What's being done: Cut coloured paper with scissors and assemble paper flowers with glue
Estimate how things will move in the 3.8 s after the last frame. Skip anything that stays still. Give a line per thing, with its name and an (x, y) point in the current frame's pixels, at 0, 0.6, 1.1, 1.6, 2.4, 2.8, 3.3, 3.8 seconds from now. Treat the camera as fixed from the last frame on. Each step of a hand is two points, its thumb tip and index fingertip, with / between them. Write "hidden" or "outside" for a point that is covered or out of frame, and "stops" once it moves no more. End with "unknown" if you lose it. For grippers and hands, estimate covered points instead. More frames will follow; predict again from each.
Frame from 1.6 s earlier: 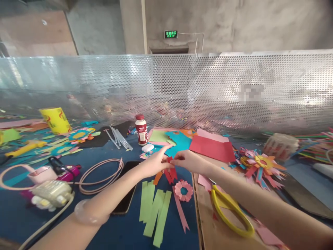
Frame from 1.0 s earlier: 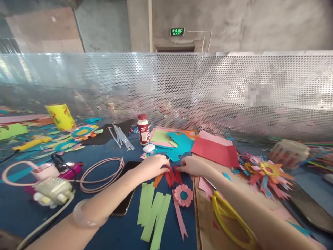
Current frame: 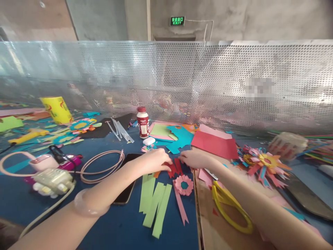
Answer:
pink paper flower with blue centre: (184, 185) (184, 185) (184, 185) (186, 184) (188, 203) stops
left hand: (171, 170)/(172, 167) (159, 157)/(172, 161) (165, 160)/(168, 159) (163, 169)/(167, 157) (163, 170)/(169, 157) (168, 169)/(177, 166) (164, 164)/(177, 170) (158, 142)/(170, 140)
right hand: (179, 158)/(182, 162) (184, 160)/(184, 167) (183, 171)/(185, 170) (182, 179)/(185, 174) (187, 190)/(187, 187) (198, 181)/(182, 174) (223, 203)/(199, 189) (209, 202)/(198, 194)

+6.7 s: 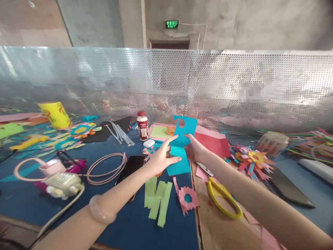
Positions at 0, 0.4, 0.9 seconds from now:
blue paper sheet: (181, 145) (173, 154) (165, 143)
left hand: (182, 159)/(179, 139) (177, 156)/(179, 141) (167, 146)/(169, 129)
right hand: (183, 135)/(180, 143) (197, 151)/(197, 156) (223, 189)/(225, 193)

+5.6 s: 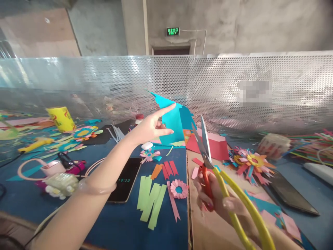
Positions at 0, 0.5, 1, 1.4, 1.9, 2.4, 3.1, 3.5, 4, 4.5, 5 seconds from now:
blue paper sheet: (173, 123) (186, 122) (193, 129) (195, 130) stops
yellow and red handled scissors: (214, 174) (214, 181) stops
left hand: (173, 132)/(173, 105) (188, 136)/(187, 103) (195, 144)/(194, 110) (197, 146)/(195, 112) (196, 147)/(194, 112) stops
right hand: (219, 201)/(203, 188) (203, 188)/(201, 181) (196, 189)/(193, 178) (202, 189)/(198, 179) (201, 189)/(198, 177) (201, 187)/(198, 179) (203, 185)/(202, 185) (201, 185)/(208, 190) (201, 183)/(216, 192) (204, 183)/(209, 187) (203, 180)/(206, 186)

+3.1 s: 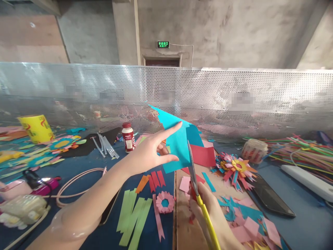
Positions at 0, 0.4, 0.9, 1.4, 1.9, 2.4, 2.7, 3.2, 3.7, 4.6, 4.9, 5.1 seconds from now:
blue paper sheet: (177, 142) (177, 142) (177, 141) (177, 141) (178, 141) (178, 143) (179, 143) (179, 143) (153, 123) (165, 134) (177, 142) (179, 144)
left hand: (180, 160)/(179, 124) (180, 159)/(178, 124) (179, 159)/(177, 123) (179, 159)/(177, 123) (180, 159)/(178, 123) (180, 163)/(180, 125) (181, 163)/(180, 125) (181, 165)/(180, 125) (151, 135)/(153, 108) (164, 147)/(164, 114) (174, 157)/(173, 121) (178, 160)/(177, 123)
right hand: (187, 198)/(186, 197) (185, 198)/(192, 203) (185, 196)/(200, 204) (188, 196)/(193, 200) (188, 192)/(191, 198) (187, 195)/(190, 198) (189, 190)/(190, 197) (189, 187)/(187, 193) (185, 198)/(187, 202) (183, 183)/(181, 179) (178, 171)/(178, 167) (179, 173)/(179, 169)

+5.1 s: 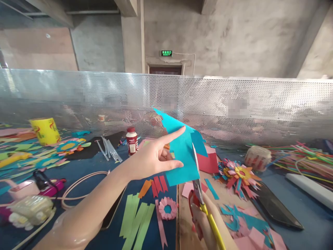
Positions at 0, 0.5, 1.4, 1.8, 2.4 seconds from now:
blue paper sheet: (184, 149) (189, 157) (192, 160) (191, 159) hidden
left hand: (183, 165)/(182, 129) (188, 174)/(186, 136) (192, 178)/(191, 140) (191, 176)/(190, 138) unknown
right hand: (182, 178)/(182, 175) (191, 196)/(189, 199) (189, 192)/(186, 186) (189, 201)/(187, 192) (183, 186)/(180, 184)

